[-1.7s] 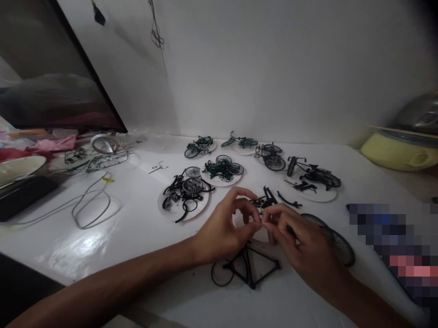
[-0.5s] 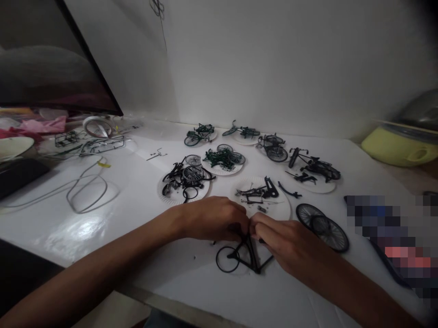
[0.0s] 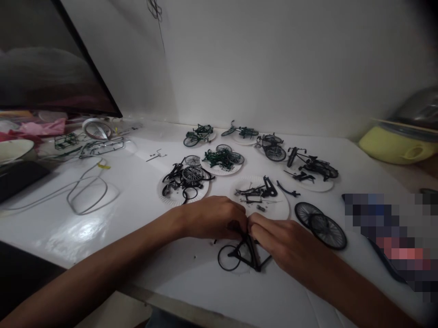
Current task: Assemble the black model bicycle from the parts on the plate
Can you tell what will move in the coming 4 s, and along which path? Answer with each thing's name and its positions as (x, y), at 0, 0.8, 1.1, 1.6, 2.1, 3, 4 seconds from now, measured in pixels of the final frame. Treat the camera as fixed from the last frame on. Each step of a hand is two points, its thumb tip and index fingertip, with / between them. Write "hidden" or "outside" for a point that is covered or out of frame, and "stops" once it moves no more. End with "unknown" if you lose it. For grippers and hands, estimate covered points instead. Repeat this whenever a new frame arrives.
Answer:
small black-handled screwdriver: hidden hidden hidden hidden hidden (289, 205) (275, 224)
left hand: (239, 239)/(245, 239) (231, 258)/(246, 240) (231, 259)/(247, 239) (232, 263)/(247, 239) (232, 261)/(247, 240) stops
right hand: (268, 233)/(258, 247) (270, 235)/(257, 247) (271, 236)/(259, 249) (267, 237)/(261, 251) (272, 238)/(259, 250) (286, 209)/(281, 222) (263, 221)/(259, 226)

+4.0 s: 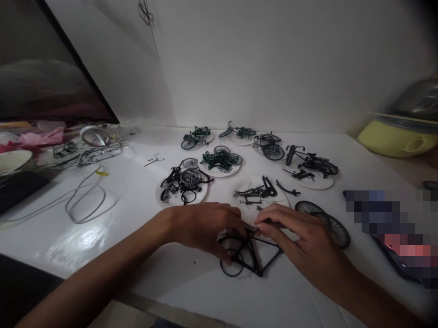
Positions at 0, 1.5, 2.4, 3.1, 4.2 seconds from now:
small black-handled screwdriver: (274, 225) (273, 230) hidden hidden (262, 227)
right hand: (262, 222)/(258, 228) (259, 228)/(272, 239) (252, 226)/(272, 240) unknown

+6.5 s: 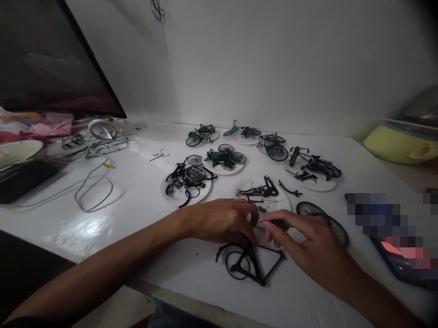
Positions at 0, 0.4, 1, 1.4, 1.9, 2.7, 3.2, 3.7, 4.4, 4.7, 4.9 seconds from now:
black model bicycle frame: (253, 260) (254, 263) (259, 240) (256, 235) (263, 223) (264, 216) (269, 215) (268, 202) (270, 193) stops
small black-handled screwdriver: (279, 222) (275, 221) (295, 205) (284, 219) (289, 219) (293, 221) (299, 215) (318, 215) (291, 225) stops
left hand: (247, 241)/(260, 247) (248, 244)/(254, 251) (255, 227)/(262, 225) (259, 217)/(260, 210) (266, 209)/(261, 210) (264, 207)/(265, 209) (270, 212)/(264, 201) (268, 204)/(262, 195) (264, 201)/(255, 195) stops
right hand: (266, 225)/(261, 228) (263, 222)/(262, 231) (284, 204)/(275, 211) (266, 222)/(266, 220) (272, 214)/(270, 212) (276, 211)/(274, 212) (281, 209)/(281, 206) (308, 213)/(295, 197) (283, 219)/(270, 212) stops

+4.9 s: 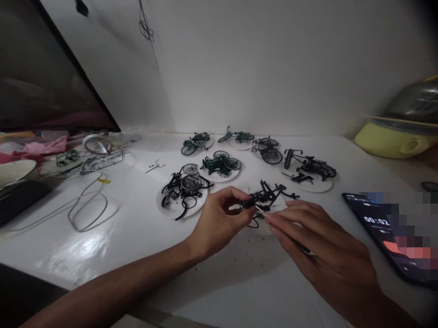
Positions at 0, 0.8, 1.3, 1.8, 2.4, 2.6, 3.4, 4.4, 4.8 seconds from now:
black model bicycle frame: (264, 200) (257, 213) (259, 213) (261, 212) (262, 220) (265, 222) (266, 226) (258, 231) (258, 228)
small black-handled screwdriver: (287, 233) (298, 222) (297, 218) (299, 221) (291, 217) (297, 217) (302, 216) (292, 218) (292, 218)
left hand: (260, 209)/(249, 203) (259, 211)/(264, 200) (258, 209)/(266, 200) (259, 209)/(262, 203) (265, 215)/(264, 207) (266, 219)/(267, 205) (264, 219)/(267, 207) (259, 222)/(262, 211) (259, 221)/(259, 211)
right hand: (279, 228)/(266, 218) (282, 215)/(272, 211) (283, 213)/(269, 207) (286, 214)/(273, 209) (272, 216)/(272, 210) (272, 218)/(273, 211) (271, 214)/(273, 212) (265, 221)/(267, 218) (267, 219)/(267, 218)

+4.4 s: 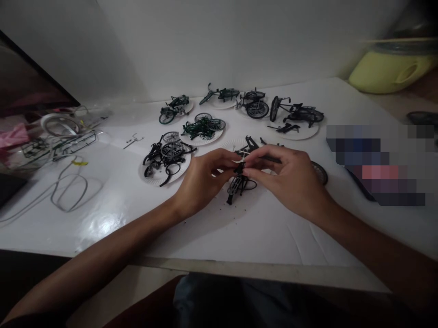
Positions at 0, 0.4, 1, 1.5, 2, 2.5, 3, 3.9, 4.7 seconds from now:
black model bicycle frame: (239, 179) (238, 176) (237, 169) (238, 171) stops
small black-handled screwdriver: (270, 160) (271, 159) (282, 152) (278, 160) (276, 164) stops
left hand: (239, 171)/(242, 160) (239, 169)/(239, 161) (233, 159)/(234, 150) (237, 161)/(239, 151) (235, 161)/(239, 151) stops
right hand: (245, 169)/(246, 165) (246, 166)/(246, 165) (270, 147)/(257, 146) (256, 158)/(248, 162) (257, 160)/(248, 165) (257, 161)/(247, 165) (256, 160)/(247, 163) (257, 161)/(245, 162) (260, 159)/(250, 171)

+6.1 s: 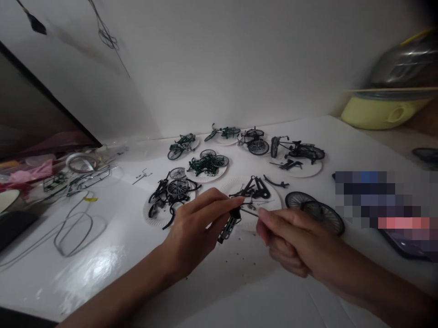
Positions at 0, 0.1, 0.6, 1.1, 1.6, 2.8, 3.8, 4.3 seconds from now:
black model bicycle frame: (233, 219) (233, 219) (236, 220) (240, 221) (242, 220) (247, 228) (251, 222) (243, 229)
small black-handled screwdriver: (256, 215) (254, 216) (251, 215) (253, 215) (254, 217) hidden (280, 251) (253, 221)
left hand: (229, 209)/(245, 200) (230, 207)/(244, 198) (231, 209)/(247, 201) (233, 215)/(252, 204) (235, 216)/(250, 199) (236, 224)/(244, 202) (230, 234)/(261, 230) (240, 214)/(245, 204)
right hand: (261, 210)/(262, 242) (256, 218)/(258, 236) (253, 222)/(256, 236) (254, 225)/(260, 241) (255, 228)/(256, 236) (263, 239)/(259, 249) (254, 228)/(274, 250) (265, 221)/(271, 237)

